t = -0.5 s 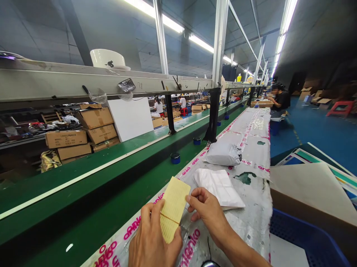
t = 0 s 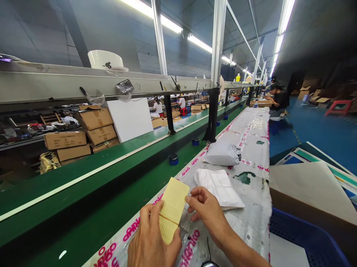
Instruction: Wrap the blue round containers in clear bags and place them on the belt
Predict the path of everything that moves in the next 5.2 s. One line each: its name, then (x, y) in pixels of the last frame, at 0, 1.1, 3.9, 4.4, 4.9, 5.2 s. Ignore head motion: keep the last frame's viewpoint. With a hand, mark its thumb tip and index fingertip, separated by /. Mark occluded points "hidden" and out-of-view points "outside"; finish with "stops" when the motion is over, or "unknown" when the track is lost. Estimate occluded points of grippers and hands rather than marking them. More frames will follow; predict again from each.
yellow paper stack with rubber band: (172, 211) (174, 213) outside stops
blue round container with black top: (210, 265) (210, 265) (186, 229) (184, 225) stops
right hand: (186, 196)/(190, 194) (185, 195)/(191, 198) (196, 236)/(185, 207) (193, 238)/(184, 217) (221, 205)/(211, 196) (217, 203)/(211, 207)

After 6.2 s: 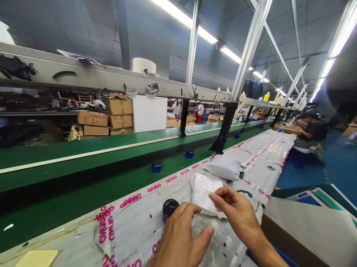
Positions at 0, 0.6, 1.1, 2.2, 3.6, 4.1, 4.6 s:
blue round container with black top: (170, 211) (170, 211) (170, 211) hidden (192, 215) (171, 229) (172, 233)
small clear plastic bag: (208, 197) (182, 220) (157, 215) (155, 213) (151, 215) (155, 224) (159, 232)
left hand: (205, 229)/(205, 215) (177, 210)/(172, 215) (147, 221)/(161, 215) (131, 224)/(147, 203) (133, 231)/(149, 209) unknown
right hand: (209, 193)/(214, 199) (181, 206)/(186, 206) (175, 213)/(169, 220) (172, 219)/(162, 211) (194, 222)/(191, 187) (172, 241)/(164, 206) (162, 219)/(168, 222)

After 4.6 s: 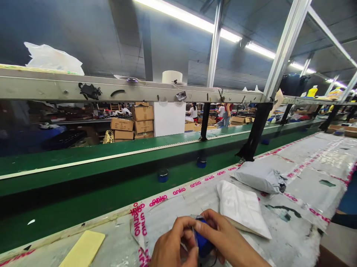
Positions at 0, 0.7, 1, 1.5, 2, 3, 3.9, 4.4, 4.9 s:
blue round container with black top: (203, 237) (184, 233) (185, 232) (187, 233) (185, 241) (193, 223) (179, 237) (177, 236) (177, 232)
small clear plastic bag: (190, 234) (182, 238) (183, 236) (185, 236) (185, 239) (192, 228) (180, 238) (181, 239) (177, 233)
left hand: (193, 255)/(197, 228) (178, 231)/(178, 228) (176, 230)/(177, 229) (185, 225)/(179, 224) (193, 265)/(180, 218) (183, 226)/(178, 221) (190, 249)/(192, 224) (180, 244)/(185, 221) (169, 209)/(175, 217)
right hand: (192, 220)/(198, 225) (188, 218)/(189, 226) (185, 212)/(184, 220) (201, 212)/(190, 209) (193, 231)/(194, 233) (200, 225)/(194, 208) (176, 213)/(176, 217) (179, 209)/(185, 218) (184, 250)/(177, 214)

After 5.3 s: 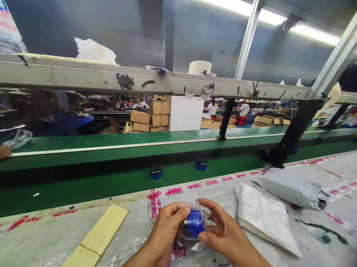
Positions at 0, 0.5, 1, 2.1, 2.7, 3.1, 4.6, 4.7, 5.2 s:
blue round container with black top: (193, 224) (193, 229) (197, 229) (200, 232) (199, 232) (206, 232) (189, 228) (188, 229) (193, 229)
small clear plastic bag: (191, 225) (193, 229) (195, 228) (201, 231) (201, 232) (204, 233) (189, 226) (188, 226) (194, 230)
left hand: (193, 207)/(192, 211) (193, 206)/(195, 209) (182, 201)/(186, 197) (201, 252)/(201, 217) (199, 251)/(198, 213) (210, 250)/(198, 212) (194, 218)/(189, 216) (193, 217)/(189, 217) (200, 226)/(198, 219)
right hand: (201, 232)/(199, 201) (201, 241)/(190, 214) (196, 223)/(194, 213) (211, 229)/(214, 237) (224, 247)/(205, 221) (213, 253)/(203, 226) (203, 232)/(196, 227) (203, 229)/(195, 229) (212, 217)/(205, 222)

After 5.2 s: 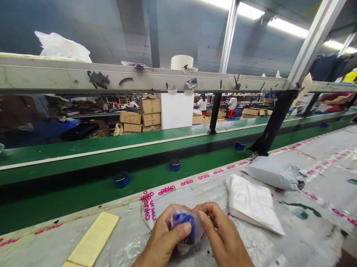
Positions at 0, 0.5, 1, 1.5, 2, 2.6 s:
blue round container with black top: (184, 227) (181, 239) (185, 246) (191, 250) (192, 260) (196, 248)
small clear plastic bag: (185, 228) (182, 236) (186, 242) (193, 246) (192, 257) (195, 245)
left hand: (189, 224)/(189, 216) (192, 226)/(182, 228) (198, 265)/(188, 211) outside/(184, 210) outside/(183, 213) outside/(199, 236)
right hand: (201, 213)/(196, 219) (189, 232)/(190, 232) (195, 251)/(188, 247) (214, 233)/(207, 235) outside/(184, 237) outside/(194, 232)

